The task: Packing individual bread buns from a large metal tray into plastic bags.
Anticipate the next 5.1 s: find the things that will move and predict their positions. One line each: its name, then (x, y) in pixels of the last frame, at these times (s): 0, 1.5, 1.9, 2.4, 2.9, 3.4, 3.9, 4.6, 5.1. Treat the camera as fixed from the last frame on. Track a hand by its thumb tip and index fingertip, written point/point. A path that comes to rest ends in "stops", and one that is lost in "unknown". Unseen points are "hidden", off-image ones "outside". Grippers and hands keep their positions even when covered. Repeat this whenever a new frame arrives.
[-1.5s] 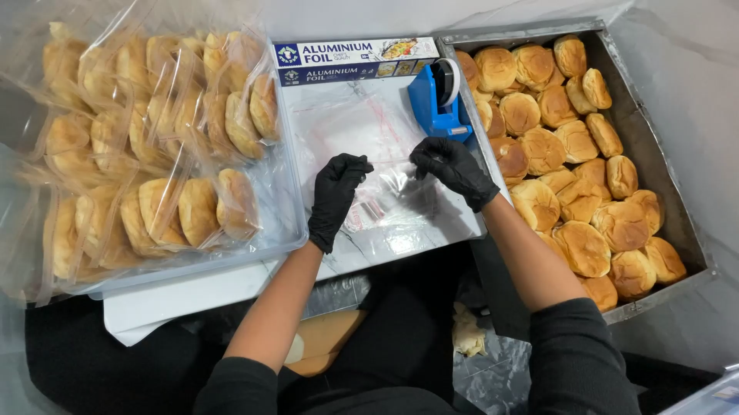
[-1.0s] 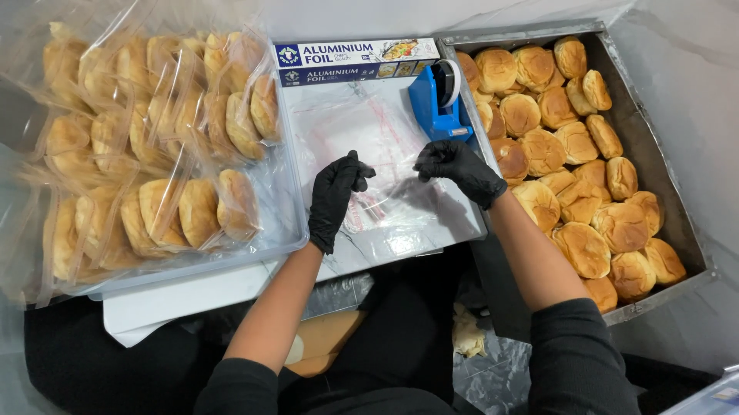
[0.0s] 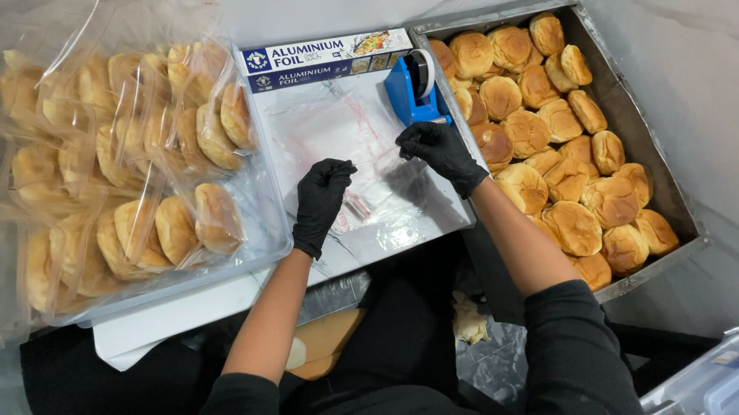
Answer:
golden bread bun: (569, 180) (569, 180) (569, 180) (569, 180) (569, 180) (569, 180) (578, 175) (598, 136) (571, 121)
clear plastic bag: (378, 176) (387, 197) (379, 188) stops
left hand: (349, 171)/(344, 161) (358, 183)/(367, 183) (351, 170)/(348, 170) (339, 165)/(341, 163) (334, 164)/(339, 163) (338, 167)/(340, 163) (337, 168)/(341, 164) (330, 169)/(343, 163) (328, 172)/(343, 163)
right hand: (397, 147)/(396, 139) (404, 190)/(381, 158) (389, 176)/(391, 169) (420, 135)/(421, 118) (571, 147)/(580, 143) (569, 188)/(588, 161) (573, 183)/(589, 157) (594, 153)/(620, 134) (584, 120)/(580, 125)

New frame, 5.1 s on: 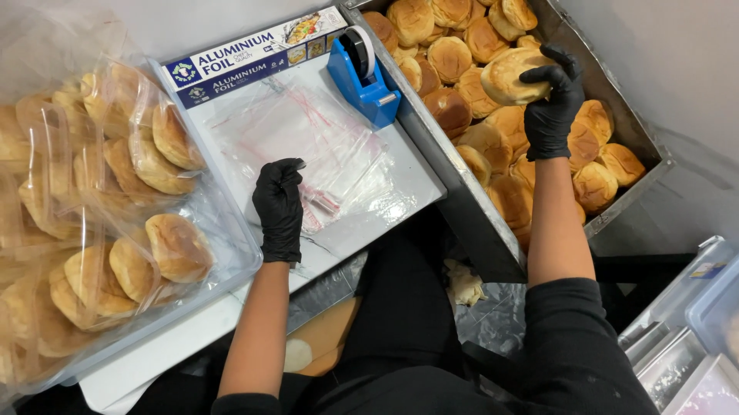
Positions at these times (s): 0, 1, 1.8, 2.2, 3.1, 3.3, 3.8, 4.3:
golden bread bun: (516, 75) (296, 123) (301, 162) (301, 178) (309, 119) (307, 110) (292, 128) (283, 137)
clear plastic bag: (337, 180) (349, 186) (344, 183) (337, 191) (315, 137) (314, 126) (312, 145) (304, 148)
left hand: (284, 176)/(297, 163) (304, 172)/(313, 172) (305, 171)/(310, 171) (296, 167)/(296, 173) (262, 161)/(241, 144) (302, 163)/(278, 139) (288, 163)/(275, 162) (303, 163)/(276, 136)
right hand: (529, 70)/(526, 77) (313, 113)/(309, 72) (324, 132)/(303, 116) (314, 148)/(299, 149) (325, 113)/(322, 85) (319, 111)/(318, 81) (312, 121)/(311, 90) (310, 138)/(304, 95)

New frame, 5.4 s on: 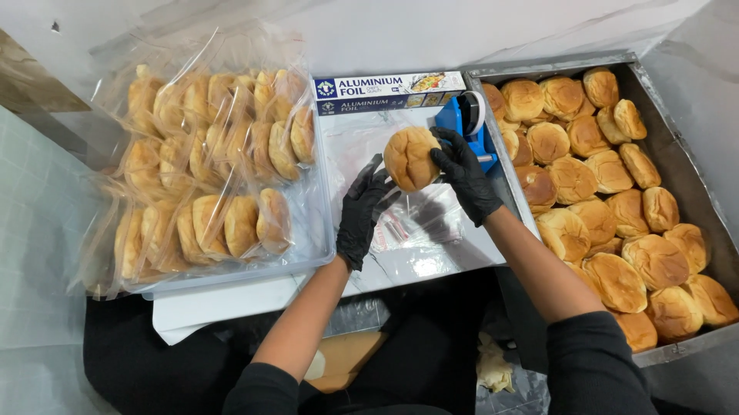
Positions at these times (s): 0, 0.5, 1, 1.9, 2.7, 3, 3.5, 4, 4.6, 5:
golden bread bun: (412, 158) (418, 151) (416, 158) (438, 175) (418, 191) (415, 193) (420, 197) (414, 189) (440, 143) (433, 151)
clear plastic bag: (406, 174) (410, 170) (404, 174) (429, 184) (418, 194) (415, 196) (421, 199) (419, 189) (447, 140) (437, 145)
left hand: (385, 180)/(376, 157) (360, 170)/(377, 156) (380, 212)/(383, 180) (385, 149)/(389, 150) (398, 157)/(394, 163) (398, 157)/(395, 160) (412, 162)/(407, 162) (407, 157)/(401, 156) (382, 147)/(371, 128) (377, 146)/(377, 145)
right hand: (430, 150)/(435, 130) (427, 154)/(439, 123) (428, 146)/(433, 139) (441, 171)/(438, 142) (428, 174)/(430, 156) (430, 172)/(429, 162) (427, 189)/(424, 166) (422, 209)/(419, 168) (440, 148)/(464, 129) (433, 156)/(454, 129)

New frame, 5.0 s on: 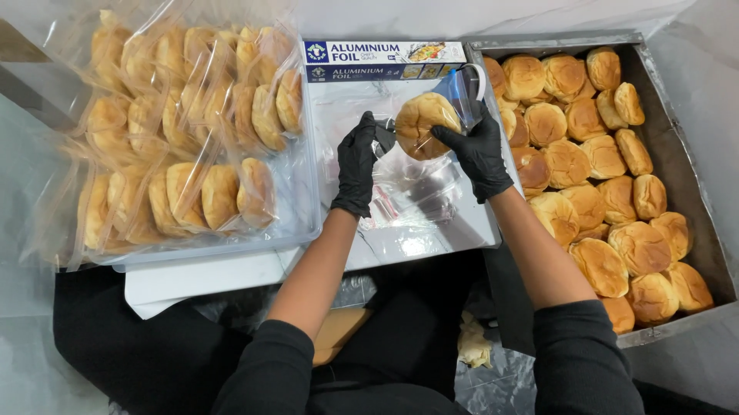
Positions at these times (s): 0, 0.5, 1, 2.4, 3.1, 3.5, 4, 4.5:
golden bread bun: (427, 126) (424, 120) (396, 127) (428, 136) (433, 131) (428, 132) (438, 114) (428, 123)
clear plastic bag: (432, 120) (424, 121) (396, 134) (427, 139) (424, 135) (428, 132) (429, 117) (428, 121)
left hand: (368, 118)/(368, 117) (410, 128)/(407, 125) (369, 118)/(379, 122) (406, 134)/(406, 116) (368, 121)/(363, 96) (372, 118)/(377, 104) (387, 122)/(378, 106) (417, 152)/(399, 119)
right hand: (427, 132)/(451, 103) (438, 118)/(456, 103) (415, 147)/(421, 136) (427, 127)/(430, 122) (423, 137)/(429, 119) (423, 131)/(443, 106) (440, 105)/(452, 90) (429, 118)/(437, 101)

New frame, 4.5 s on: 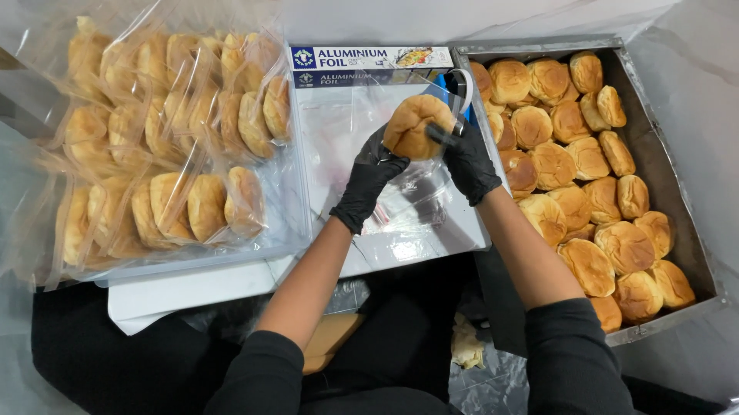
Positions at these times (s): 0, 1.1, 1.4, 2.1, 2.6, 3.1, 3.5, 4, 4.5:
golden bread bun: (418, 127) (407, 131) (408, 133) (420, 135) (405, 164) (408, 158) (407, 167) (402, 171) (395, 166)
clear plastic bag: (418, 126) (412, 133) (414, 134) (430, 135) (415, 165) (421, 161) (417, 166) (412, 167) (399, 168)
left hand: (408, 156)/(389, 124) (394, 157)/(400, 152) (389, 159)/(408, 163) (371, 128)/(374, 115) (387, 129)/(381, 122) (394, 140)/(376, 113) (411, 150)/(401, 128) (396, 142)/(390, 138) (369, 131)/(370, 131)
right hand: (419, 122)/(427, 106) (414, 139)/(423, 114) (414, 136)/(421, 116) (434, 131)/(432, 128) (412, 157)/(413, 145) (427, 142)/(425, 129) (402, 165)/(404, 150) (406, 156)/(406, 142) (432, 164)/(441, 133)

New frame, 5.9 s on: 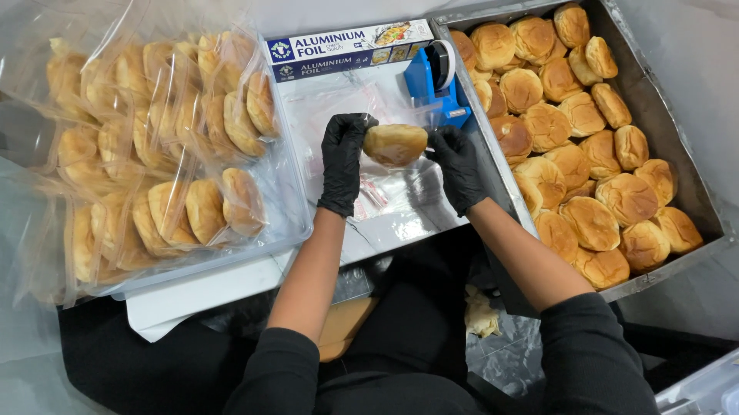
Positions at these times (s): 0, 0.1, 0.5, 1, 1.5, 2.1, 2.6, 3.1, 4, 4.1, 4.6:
golden bread bun: (395, 144) (396, 141) (405, 143) (393, 156) (423, 140) (439, 129) (430, 137) (406, 135) (416, 140) (418, 141) (436, 111)
clear plastic bag: (403, 136) (404, 132) (411, 128) (395, 156) (432, 124) (451, 109) (440, 116) (424, 128) (434, 136) (434, 137) (440, 108)
left hand: (366, 116)/(363, 110) (359, 117)/(358, 113) (370, 127)/(367, 125) (361, 128)/(365, 127) (366, 120)/(347, 113) (396, 138)/(387, 136) (421, 144)/(417, 137) (389, 128)/(386, 123) (397, 127)/(401, 124) (398, 128)/(402, 124) (403, 141)/(403, 130)
right hand: (429, 130)/(430, 134) (440, 125)/(441, 127) (454, 121)/(456, 128) (410, 155)/(432, 112) (432, 134)/(463, 95) (450, 124)/(490, 94) (441, 130)/(481, 101) (474, 117)/(482, 112) (473, 127)/(460, 134) (474, 127)/(461, 134) (471, 127)/(460, 128)

